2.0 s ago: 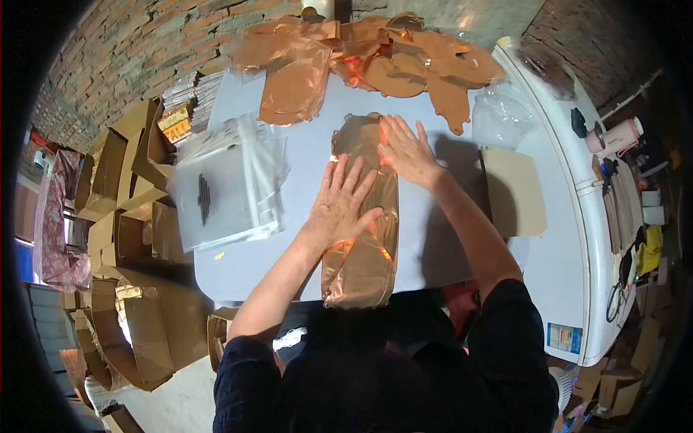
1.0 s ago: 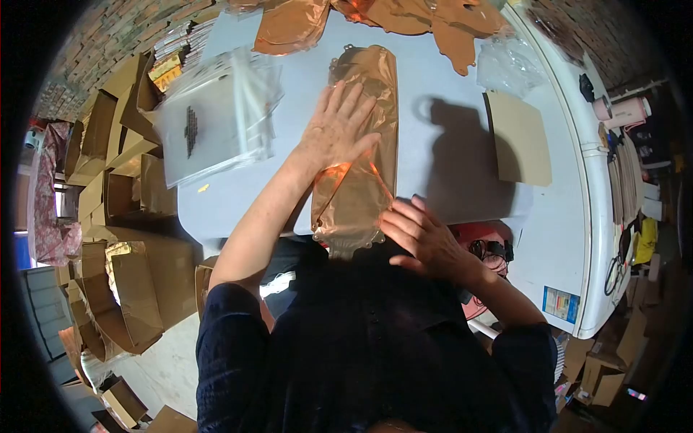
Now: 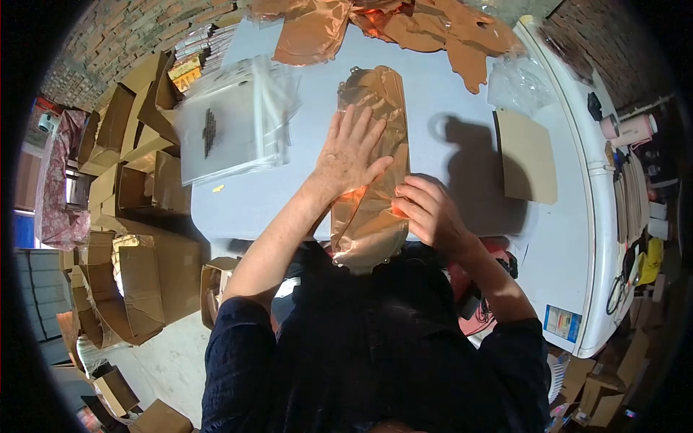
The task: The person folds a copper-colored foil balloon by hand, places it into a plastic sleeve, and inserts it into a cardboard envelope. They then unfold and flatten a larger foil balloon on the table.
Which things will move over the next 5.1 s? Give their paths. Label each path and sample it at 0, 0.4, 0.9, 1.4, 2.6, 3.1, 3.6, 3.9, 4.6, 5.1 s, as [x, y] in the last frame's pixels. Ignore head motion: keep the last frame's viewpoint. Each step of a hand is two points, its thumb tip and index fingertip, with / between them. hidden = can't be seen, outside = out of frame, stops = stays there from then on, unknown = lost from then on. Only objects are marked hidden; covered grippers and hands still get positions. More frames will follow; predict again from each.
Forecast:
copper foil balloon: [371, 169] [373, 168] [374, 166] [373, 164] [382, 112] [377, 96] [377, 102] [374, 103] [369, 107] [367, 110]
right hand: [409, 217]/[398, 199] [406, 216]/[395, 199] [399, 185]/[386, 171] [397, 187]/[383, 171] [400, 111]/[394, 123] [394, 105]/[393, 120] [393, 116]/[394, 125] [391, 115]/[392, 129] [385, 117]/[389, 124] [383, 113]/[384, 120]

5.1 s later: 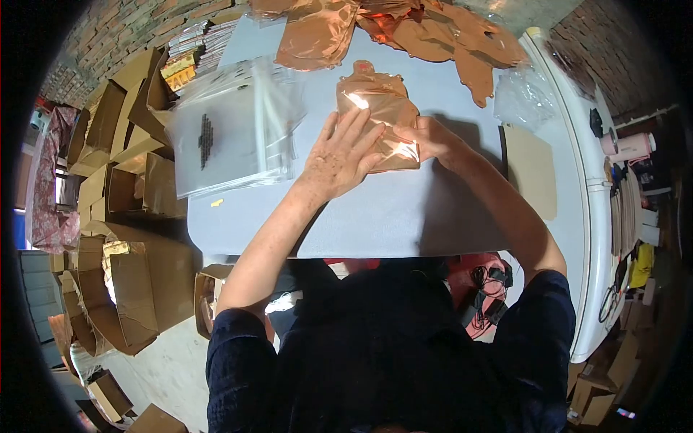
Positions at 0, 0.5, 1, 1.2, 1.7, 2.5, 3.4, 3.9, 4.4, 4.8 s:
copper foil balloon: [377, 123] [377, 122] [377, 121] [377, 122] [379, 128] [379, 128] [378, 128] [379, 128] [381, 117] [388, 81]
left hand: [380, 156]/[381, 124] [380, 156]/[380, 123] [380, 157]/[381, 124] [381, 160]/[382, 123] [397, 171]/[394, 121] [399, 183]/[400, 141] [401, 183]/[403, 147] [400, 181]/[403, 146] [400, 180]/[396, 127] [359, 172]/[336, 111]
right hand: [394, 128]/[392, 133] [416, 155]/[421, 154] [413, 155]/[420, 158] [414, 156]/[420, 158] [414, 165]/[421, 167] [397, 123]/[408, 137] [403, 111]/[413, 109] [391, 107]/[398, 99] [391, 87]/[395, 73] [430, 91]/[429, 77]

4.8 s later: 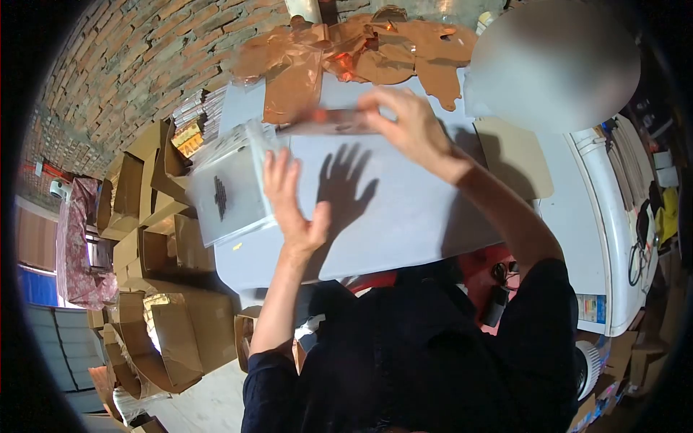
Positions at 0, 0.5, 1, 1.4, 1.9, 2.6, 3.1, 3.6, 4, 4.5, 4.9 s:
copper foil balloon: [330, 122] [371, 221] [374, 219] [375, 218] [375, 217] [374, 216] [373, 217] [373, 218] stops
left hand: [327, 199]/[297, 158] [367, 209]/[371, 177] [375, 203]/[379, 170] [375, 199]/[382, 172] [376, 199]/[383, 178] [375, 199]/[380, 181] [375, 202]/[380, 181] [372, 203]/[379, 181] [373, 202]/[378, 175] [383, 214]/[377, 178] [383, 214]/[377, 178]
right hand: [365, 119]/[362, 107] [412, 244]/[402, 241] [416, 214]/[411, 194] [405, 221]/[402, 192] [381, 244]/[376, 201] [388, 255]/[386, 220] [403, 267]/[399, 246] [400, 198]/[390, 170] [395, 202]/[387, 173] [393, 203]/[384, 173] [382, 200]/[377, 167]

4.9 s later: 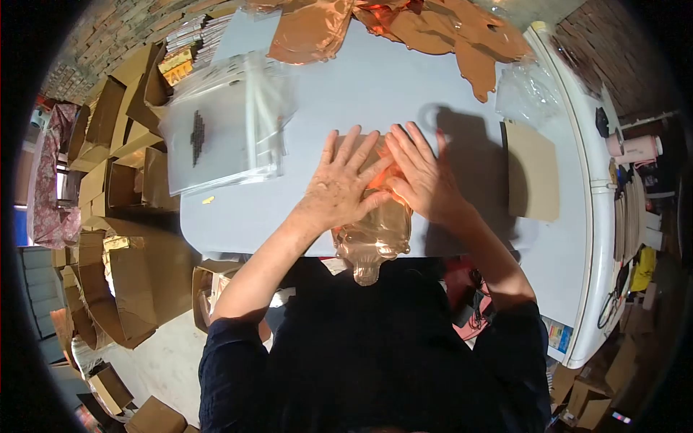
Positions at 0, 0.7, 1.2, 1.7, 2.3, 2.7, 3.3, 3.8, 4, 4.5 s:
copper foil balloon: [371, 199] [372, 201] [375, 202] [372, 202] [372, 222] [374, 220] [372, 208] [368, 218] [369, 215] [365, 197]
left hand: [391, 196]/[392, 153] [387, 196]/[391, 155] [388, 194]/[392, 154] [388, 199]/[392, 161] [390, 221]/[394, 181] [389, 221]/[395, 175] [334, 260]/[349, 219] [337, 256]/[347, 242] [341, 254]/[346, 242] [339, 231]/[328, 228]
right hand: [392, 179]/[395, 140] [418, 201]/[421, 167] [405, 247]/[414, 208] [403, 263]/[409, 224] [404, 255]/[397, 243] [407, 244]/[408, 238] [409, 227]/[412, 227] [402, 259]/[402, 244] [400, 254]/[401, 241] [409, 220]/[411, 220]

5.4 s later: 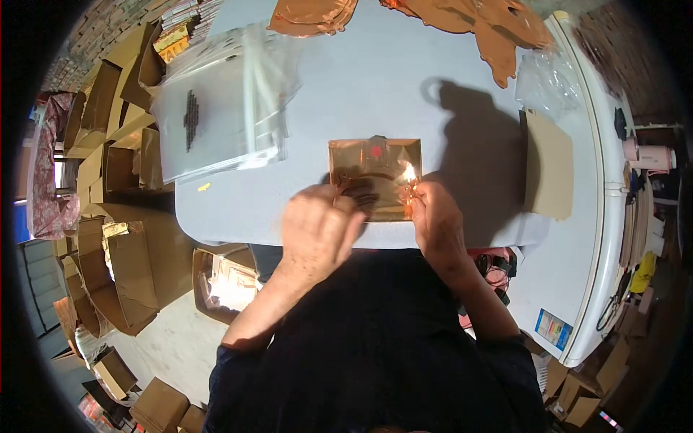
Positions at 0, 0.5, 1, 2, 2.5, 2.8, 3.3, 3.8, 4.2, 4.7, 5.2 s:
copper foil balloon: [375, 180] [374, 181] [373, 179] [380, 183] [376, 182] [377, 180] [377, 182] [374, 181] [371, 179] [380, 197] [382, 234]
left hand: [359, 215]/[349, 200] [396, 235]/[392, 176] [388, 224]/[391, 174] [382, 184]/[385, 134] [391, 163]/[367, 139] [386, 149]/[369, 136] [399, 196]/[401, 152] [386, 202]/[374, 151] [384, 203]/[375, 150] [381, 217]/[382, 167] [372, 254]/[389, 208]
right hand: [412, 201]/[419, 191] [412, 197]/[418, 190] [384, 241]/[403, 189] stops

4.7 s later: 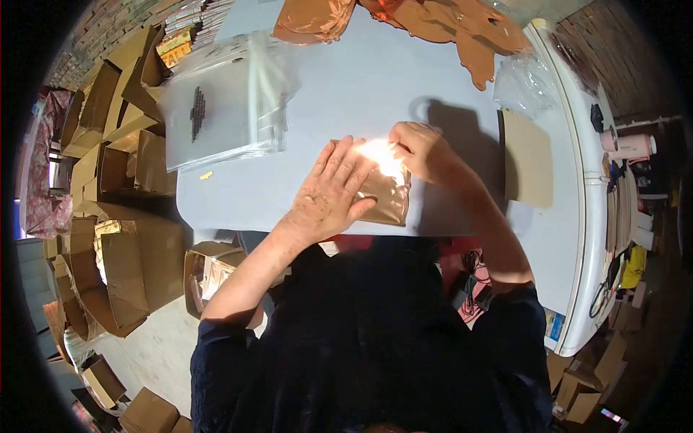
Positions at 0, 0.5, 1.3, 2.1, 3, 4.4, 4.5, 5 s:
copper foil balloon: [370, 184] [374, 218] [370, 218] [369, 218] [372, 217] [222, 224] [217, 232] [199, 246]
beige cardboard sheet: [527, 158] [527, 158] [527, 158] [534, 167] [527, 156] [362, 165] stops
left hand: [372, 202]/[373, 156] [364, 236]/[380, 192] [344, 246]/[368, 228] [351, 238]/[368, 226] [347, 238]/[366, 225] [201, 260]/[208, 241] [199, 267]/[204, 250] [186, 278]/[189, 263]
right hand: [388, 149]/[394, 141] [391, 234]/[394, 225] [395, 227]/[391, 212] [493, 131]/[505, 109] [532, 105]/[532, 104] [318, 262]/[314, 260] [304, 268]/[303, 265] [280, 261]/[282, 261]

